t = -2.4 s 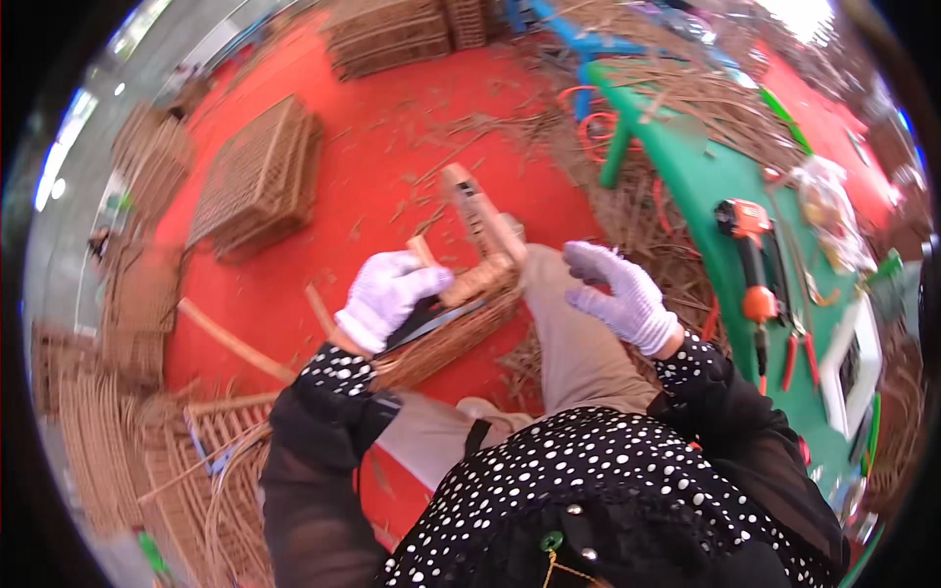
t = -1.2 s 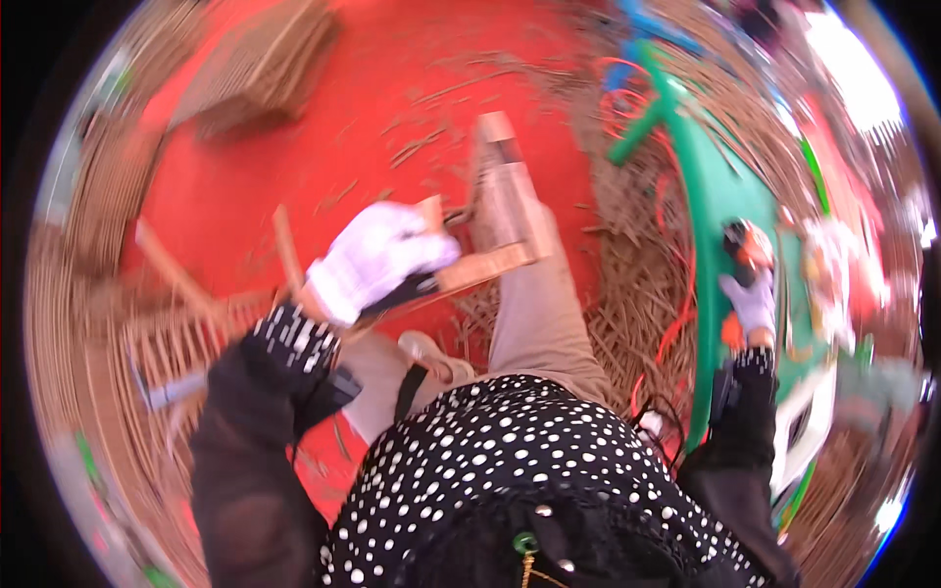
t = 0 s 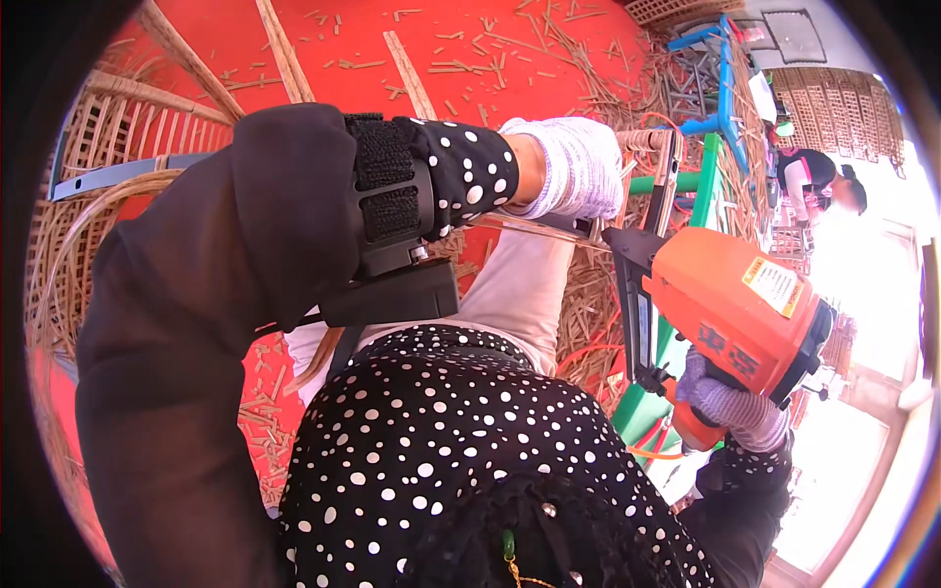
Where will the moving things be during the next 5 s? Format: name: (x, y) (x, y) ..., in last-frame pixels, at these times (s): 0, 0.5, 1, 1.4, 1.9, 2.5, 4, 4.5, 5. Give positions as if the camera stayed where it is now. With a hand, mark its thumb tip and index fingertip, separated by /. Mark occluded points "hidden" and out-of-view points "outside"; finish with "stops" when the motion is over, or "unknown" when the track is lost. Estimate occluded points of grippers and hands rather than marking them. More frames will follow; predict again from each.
woven wicker panel on metal frame: (507, 223) (522, 229) (528, 214) (589, 211) (590, 205) (578, 230) (476, 180) (441, 132) (485, 152)
red-handled snips: (684, 433) (684, 433) (684, 433) (684, 433) (684, 433) (702, 424) (739, 290) (712, 355) (692, 393)
left hand: (608, 215)/(584, 198) (606, 217)/(582, 198) (613, 193)/(574, 188) (562, 234)/(585, 189) (529, 190)/(601, 178) (552, 236)/(579, 216) (614, 69)/(609, 47) (458, 67)/(487, 35) (540, 86)/(560, 77)
right hand: (688, 381)/(694, 372) (704, 356)/(699, 356) (712, 364)/(708, 338) (698, 319)/(705, 319) (678, 389)/(693, 404) (663, 413)/(673, 412) (699, 288)/(735, 272) (693, 328)/(713, 327) (677, 257)/(699, 239)

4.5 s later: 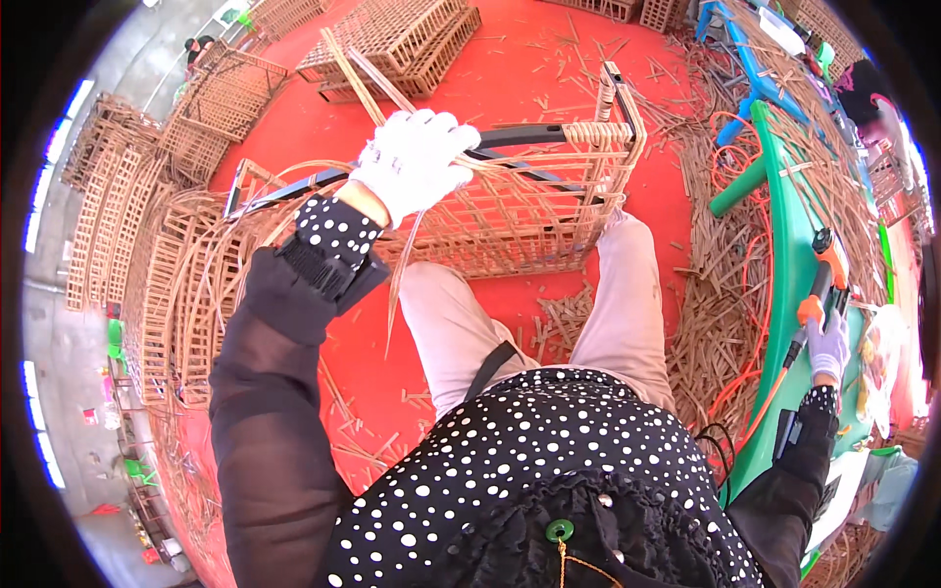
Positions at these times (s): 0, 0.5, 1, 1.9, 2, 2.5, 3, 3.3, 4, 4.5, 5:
woven wicker panel on metal frame: (470, 220) (499, 223) (495, 226) (428, 247) (425, 252) (430, 261) (425, 269) (424, 274) (434, 259) (502, 242) (506, 236)
red-handled snips: (821, 332) (825, 393) stops
long tan wicker strip: hidden hidden (567, 90) (536, 115) (541, 106) (528, 96) (551, 113) (511, 121) (577, 127) (567, 225) (571, 222)
left hand: (461, 175)/(465, 147) (514, 162)/(523, 148) (554, 107)/(542, 64) (588, 244)/(555, 210) (588, 249)/(556, 218) (589, 268)/(559, 233) (600, 266)/(557, 227) (599, 265)/(554, 232) (579, 250)/(581, 218) (557, 198)/(566, 172) (561, 193)/(567, 163)
right hand: (813, 320)/(834, 310) (737, 243)/(750, 215) (588, 133)/(577, 119) (617, 129)/(612, 165) (616, 126)/(608, 160) (567, 97)/(565, 121) (664, 161)/(663, 211) (587, 139)/(601, 203) (592, 88)/(588, 93) (577, 238)/(588, 190) (598, 195)/(585, 212)

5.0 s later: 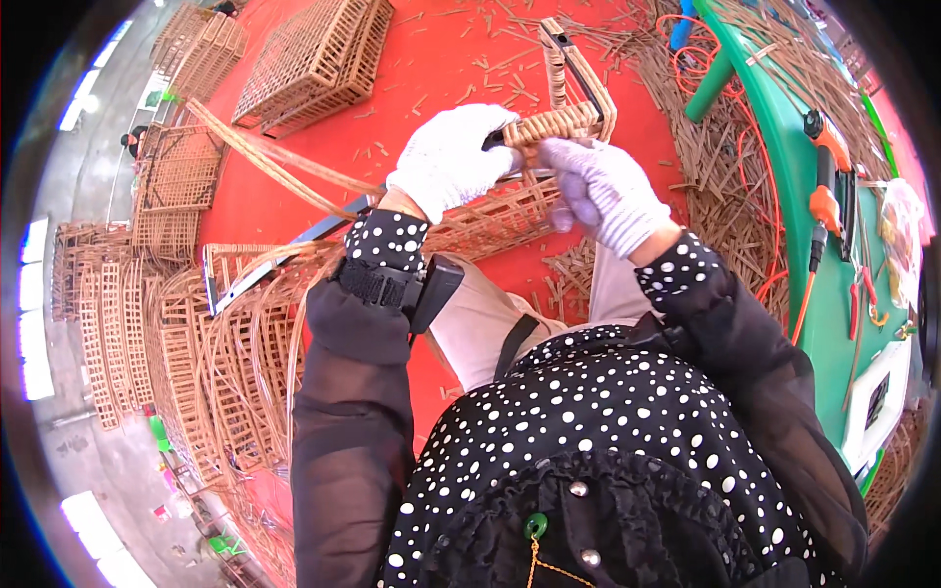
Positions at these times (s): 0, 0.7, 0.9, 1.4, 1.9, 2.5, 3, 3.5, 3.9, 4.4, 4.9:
woven wicker panel on metal frame: (470, 220) (501, 176) (504, 161) (467, 162) (466, 155) (449, 152) (458, 154) (461, 168) (490, 162) (521, 181) (416, 216)
orange pneumatic nail gun: (826, 173) (834, 166) (817, 173) (818, 156) (691, 140) (578, 152) (584, 146) (586, 147) (797, 146) (822, 177) (822, 177)
red-handled snips: (860, 298) (860, 298) (860, 298) (860, 298) (860, 298) (860, 298) (860, 298) (860, 298) (860, 298) (860, 298) (793, 225)
long tan wicker strip: (532, 184) outside (540, 149) (559, 76) (554, 6) (515, 29) (520, 17) (516, 19) (622, 56) (580, 241) (584, 226)
left hand: (512, 155)/(508, 120) (509, 108)/(470, 105) (487, 88)/(457, 81) (480, 69)/(450, 53) (468, 39)/(461, 60) (478, 37)/(472, 75) (487, 37)/(478, 72) (488, 37)/(481, 68) (477, 65)/(477, 61) (466, 150)/(505, 111) (515, 148)/(539, 119)
right hand: (550, 145)/(544, 167) (788, 122)/(789, 118) (810, 181)/(834, 174) (808, 159)/(821, 144) (683, 177)/(690, 140) (614, 139)/(564, 139) (624, 125)/(565, 120) (592, 178)/(580, 147) (780, 160)/(802, 134) (833, 228)/(851, 214) (865, 248)/(881, 236)

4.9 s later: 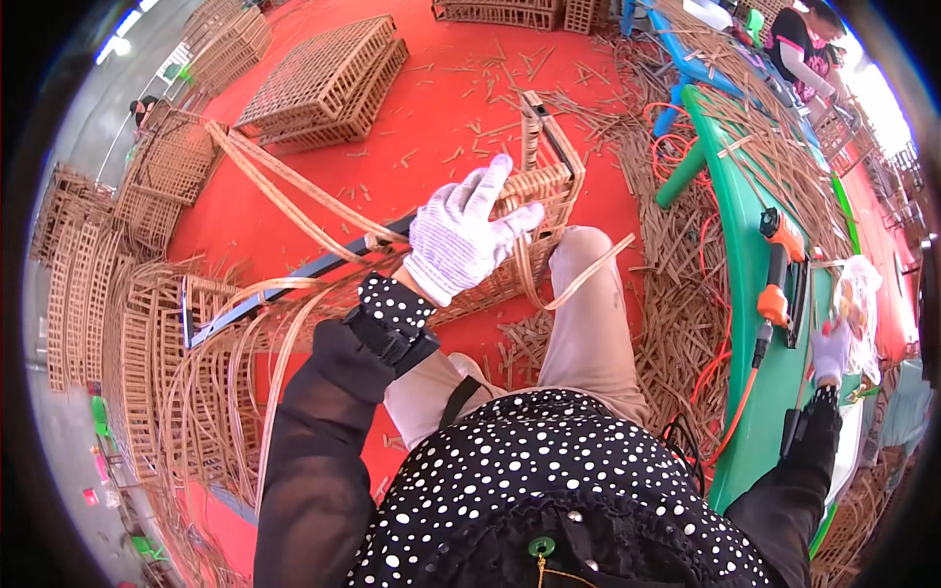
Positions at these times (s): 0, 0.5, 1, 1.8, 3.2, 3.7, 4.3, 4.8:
woven wicker panel on metal frame: (412, 272) (380, 275) (375, 265) (570, 273) (486, 256) (486, 258) (450, 264) (444, 240)
red-handled snips: (731, 299) (567, 201) (550, 187) (739, 352) (812, 336) stops
metal weaving blade with yellow loop: (817, 349) (817, 349) (817, 349) (817, 349) hidden hidden hidden (680, 222)
long tan wicker strip: (556, 304) (546, 320) (543, 313) (701, 239) hidden hidden hidden hidden
left hand: (509, 227)/(535, 206) (509, 233)/(538, 207) (515, 230)/(529, 203) (616, 159)/(616, 139) (450, 196)/(439, 172) (452, 198)/(440, 178) (452, 184)/(438, 173) (470, 148)/(446, 149)
right hand: (815, 329)/(832, 317) (585, 221)/(581, 154) (580, 194)/(568, 149) (728, 405)/(667, 313) (806, 360)/(810, 369) (814, 328)/(810, 350) (839, 289)/(840, 286) (669, 202)/(664, 213)

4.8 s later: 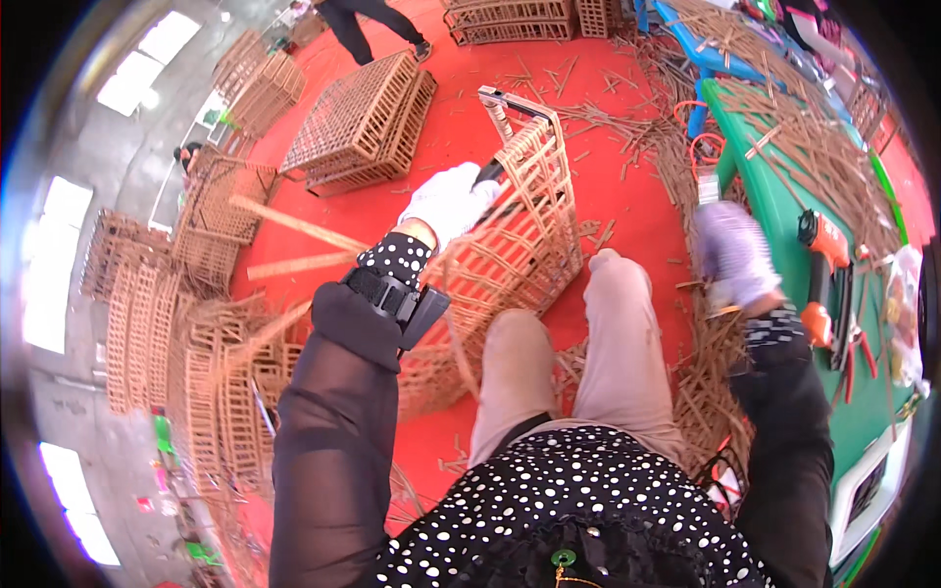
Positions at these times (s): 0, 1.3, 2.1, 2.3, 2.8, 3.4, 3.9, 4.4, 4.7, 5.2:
woven wicker panel on metal frame: (478, 279) (480, 270) (493, 256) (495, 255) (489, 257) (502, 253) (485, 269) (491, 264) (483, 302) (410, 357)
metal weaving blade with yellow loop: (713, 243) (553, 245) (616, 261) (606, 258) (577, 328) (551, 294) (537, 340) (537, 336) hidden hidden
left hand: (494, 187)/(472, 188) (518, 192)/(520, 171) (512, 174)/(509, 174) (508, 165)/(498, 160) (500, 162)/(477, 155) (501, 167)/(466, 162) (484, 177)/(455, 172) (481, 187)/(456, 178) (482, 269)/(462, 232) (394, 300)/(390, 291)
right hand: (705, 218)/(701, 231) (533, 195)/(535, 207) (588, 221)/(583, 238) (598, 220)/(593, 239) (566, 290)/(562, 308) (532, 254)/(530, 274) (523, 303)/(519, 318) (520, 309)/(517, 326) (663, 301)/(659, 298) (832, 301)/(844, 283)

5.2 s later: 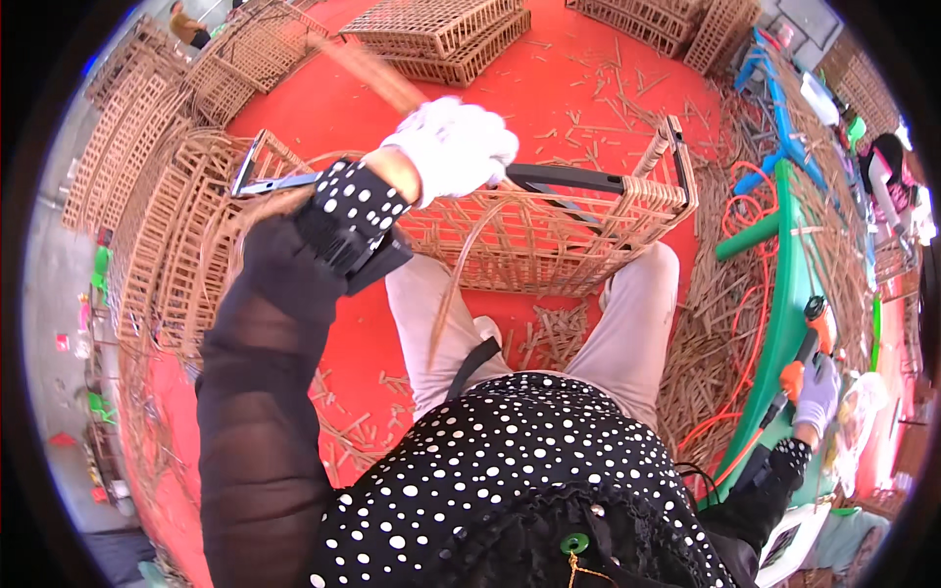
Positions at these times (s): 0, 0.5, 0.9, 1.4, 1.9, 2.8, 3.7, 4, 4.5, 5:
woven wicker panel on metal frame: (485, 235) (526, 245) (428, 228) (440, 232) (449, 244) (441, 250) (457, 216) (496, 244) (438, 236) (453, 239)
left hand: (501, 169)/(502, 158) (629, 119)/(633, 85) (592, 220)/(568, 178) (600, 237)/(567, 201) (584, 275)/(550, 245) (581, 276)/(549, 239) (586, 246)/(594, 216) (587, 239)/(596, 219) (551, 254)/(559, 240) (578, 266)/(577, 251)
right hand: (808, 363)/(820, 355) (616, 150)/(604, 148) (664, 146)/(665, 180) (669, 127)/(682, 173) (574, 117)/(580, 137) (600, 102)/(601, 130) (571, 173)/(573, 165) (595, 238)/(599, 213) (598, 221)/(602, 207) (596, 218)/(593, 203)

